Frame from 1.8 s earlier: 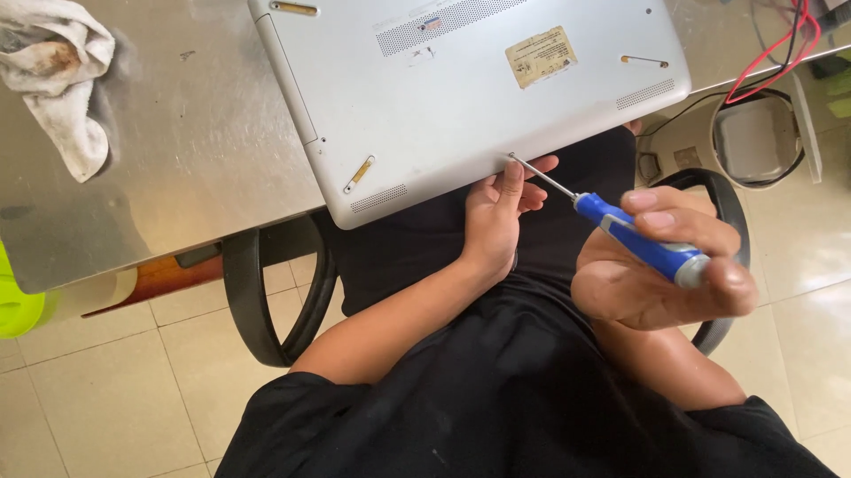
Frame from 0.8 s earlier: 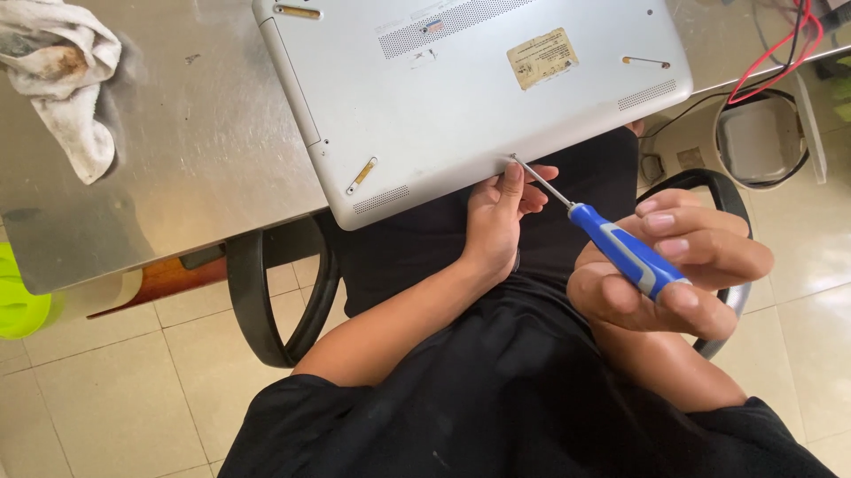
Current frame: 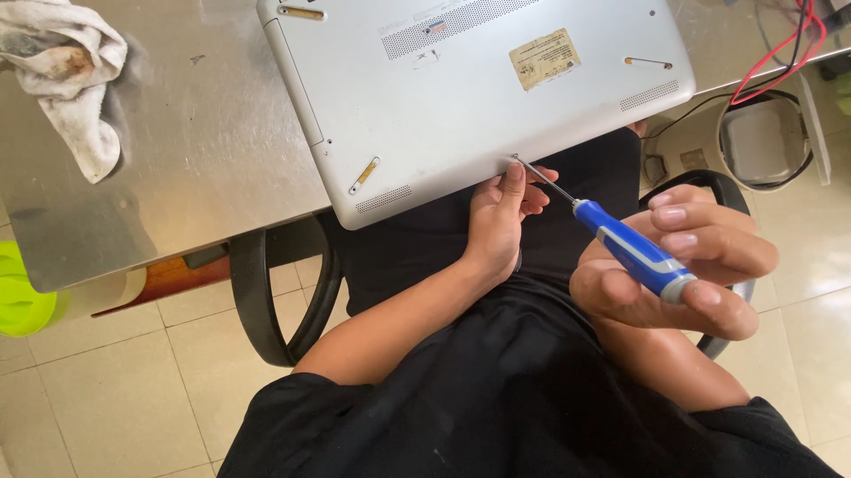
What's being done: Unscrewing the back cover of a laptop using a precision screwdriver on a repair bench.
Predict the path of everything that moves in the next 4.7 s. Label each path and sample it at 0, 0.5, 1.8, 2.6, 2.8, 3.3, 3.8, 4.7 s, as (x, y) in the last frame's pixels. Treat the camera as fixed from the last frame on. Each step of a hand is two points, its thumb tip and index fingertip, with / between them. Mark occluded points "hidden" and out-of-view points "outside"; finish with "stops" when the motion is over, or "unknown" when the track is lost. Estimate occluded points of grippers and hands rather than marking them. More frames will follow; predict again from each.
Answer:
blue-handled screwdriver: (616, 235) (629, 229) (638, 224) (626, 232) (629, 226) (633, 235) (635, 229) (630, 227)
left hand: (517, 163)/(542, 179) (517, 163)/(539, 184) (508, 152)/(516, 147) (510, 152)/(511, 158) (510, 152)/(510, 156) (510, 164)/(510, 148) (508, 162)/(511, 149) (511, 157)/(513, 156)
right hand: (624, 295)/(704, 283) (651, 281)/(723, 281) (672, 269)/(734, 277) (662, 287)/(724, 275) (662, 279)/(720, 273) (663, 289)/(711, 269) (683, 282)/(724, 267) (678, 277)/(725, 271)

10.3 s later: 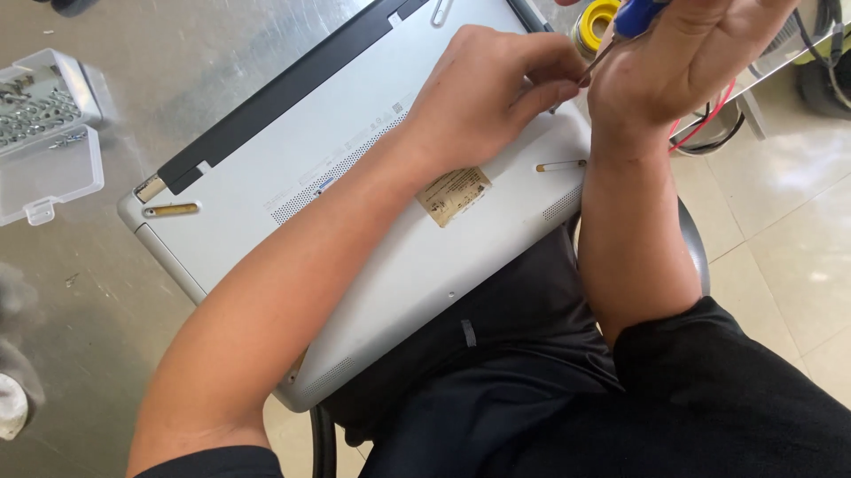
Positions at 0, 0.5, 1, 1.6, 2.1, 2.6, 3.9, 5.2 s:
blue-handled screwdriver: hidden (666, 37) (664, 31) (654, 35) (646, 31) (645, 29) (671, 18) (698, 24)
left hand: (573, 85)/(574, 84) (585, 84)/(568, 85) (573, 96)/(568, 96) (567, 94)/(567, 94) (563, 100)/(559, 95) (564, 100)/(566, 96) (564, 99)/(565, 95) (540, 103)/(553, 109)

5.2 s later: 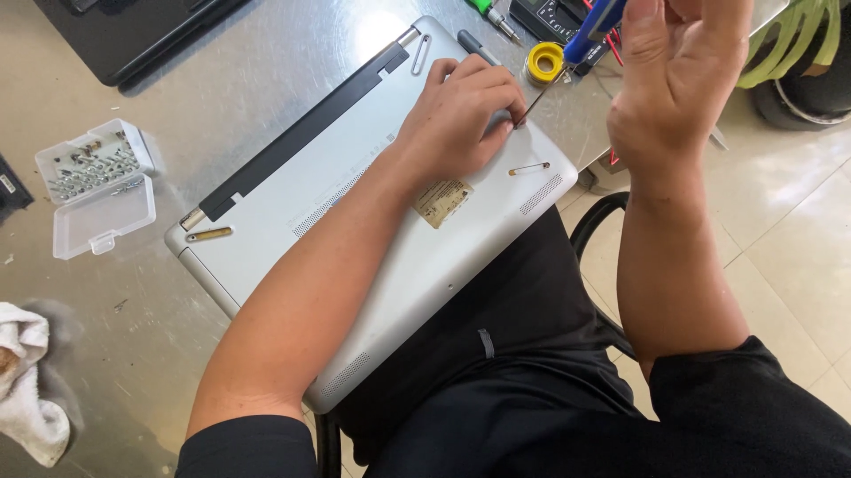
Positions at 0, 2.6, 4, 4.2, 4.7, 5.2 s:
blue-handled screwdriver: (585, 40) (405, 33) hidden hidden hidden hidden
left hand: (504, 123)/(514, 126) (62, 234)/(7, 226) (153, 361)/(124, 346) (301, 379)/(223, 355) (309, 328)/(245, 305) (311, 339)/(276, 310)
right hand: outside (453, 42)/(422, 48) (500, 140)/(474, 94) (524, 137)/(523, 96) (500, 152)/(497, 98) (516, 142)/(502, 108)

